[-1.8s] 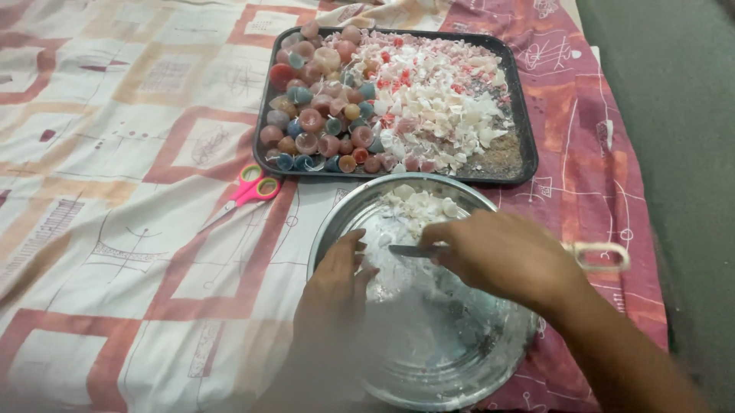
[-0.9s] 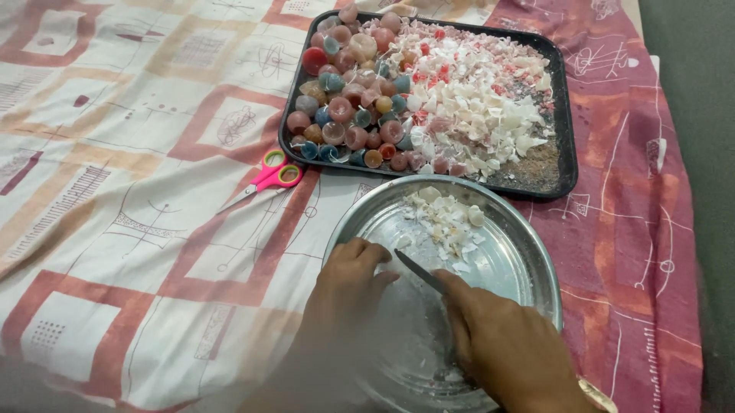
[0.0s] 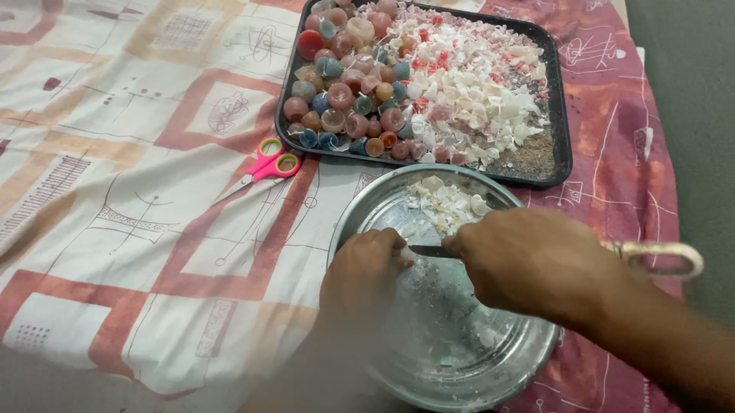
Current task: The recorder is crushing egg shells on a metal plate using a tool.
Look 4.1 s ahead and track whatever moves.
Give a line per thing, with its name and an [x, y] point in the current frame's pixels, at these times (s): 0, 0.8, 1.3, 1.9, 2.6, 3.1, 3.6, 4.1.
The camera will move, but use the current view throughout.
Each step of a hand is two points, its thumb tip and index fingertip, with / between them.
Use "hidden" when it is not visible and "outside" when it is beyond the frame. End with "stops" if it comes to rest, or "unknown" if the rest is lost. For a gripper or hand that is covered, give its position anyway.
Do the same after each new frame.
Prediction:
knife with cream handle: [540, 255] [485, 193] [512, 313] [511, 272] [491, 280] stops
beige cup-shaped shell: [309, 76] [309, 76] [309, 76] [309, 76] [309, 76] [309, 76] [301, 75] [355, 106]
left hand: [410, 260]/[401, 245] [396, 259]/[388, 241] [398, 260]/[396, 233] [379, 245]/[387, 221] [400, 248]/[400, 226] [327, 62]/[328, 49] [295, 87]/[314, 79] [344, 115]/[347, 110]
right hand: [483, 248]/[453, 247] [430, 258]/[433, 249] [481, 307]/[458, 261] [484, 272]/[454, 228] [465, 282]/[433, 242] [455, 278]/[431, 239] stops

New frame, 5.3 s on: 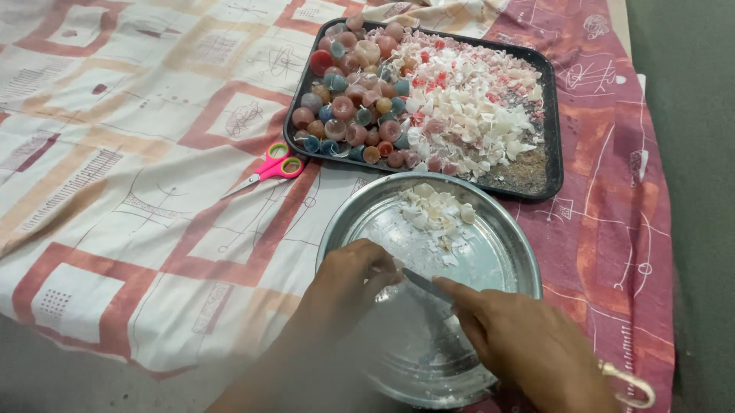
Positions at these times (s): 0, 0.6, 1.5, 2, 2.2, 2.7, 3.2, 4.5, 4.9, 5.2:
knife with cream handle: [511, 327] [481, 181] [452, 154] [442, 173] [446, 180] [433, 179] [500, 197] [527, 306] [536, 305] [560, 297]
beige cup-shaped shell: [393, 271] [398, 261] hidden hidden hidden hidden [397, 245] hidden [422, 257] [421, 258]
left hand: [397, 279]/[393, 273] [399, 264]/[396, 253] [384, 253]/[384, 248] [390, 231]/[392, 225] [390, 233]/[392, 226] [387, 241]/[388, 234] [397, 246]/[396, 239] [402, 251]/[414, 240] [417, 255]/[428, 247] [404, 253]/[429, 249]
right hand: [460, 308]/[440, 273] [440, 232]/[446, 234] [395, 215]/[406, 216] [408, 232]/[403, 221] [405, 237]/[401, 224] [405, 238]/[400, 224] [448, 238]/[447, 229] [477, 329]/[485, 289] [499, 312]/[487, 277] [497, 282]/[485, 267]

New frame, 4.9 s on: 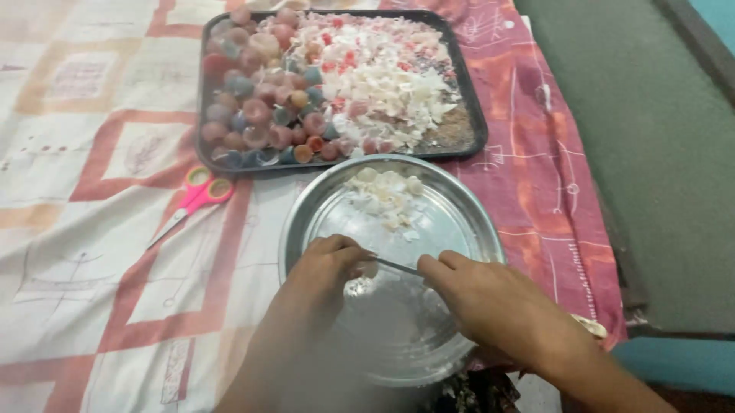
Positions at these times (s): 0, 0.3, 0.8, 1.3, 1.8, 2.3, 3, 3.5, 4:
knife with cream handle: [482, 295] [501, 282] [504, 252] [494, 232] [480, 247] [469, 259] [468, 295] [477, 290] [481, 288]
left hand: [359, 271]/[368, 259] [346, 274]/[369, 262] [346, 274]/[369, 258] [351, 286]/[365, 267] [358, 290]/[362, 274] [353, 284]/[367, 263] [375, 283]/[376, 269] [355, 283]/[358, 257] [355, 249]/[359, 251]
right hand: [451, 311]/[432, 278] [442, 282]/[427, 268] [439, 273]/[430, 262] [419, 267]/[420, 262] [414, 280]/[424, 277] [418, 271]/[400, 261] [437, 292]/[420, 271] [426, 283]/[414, 257] [418, 276]/[404, 263]

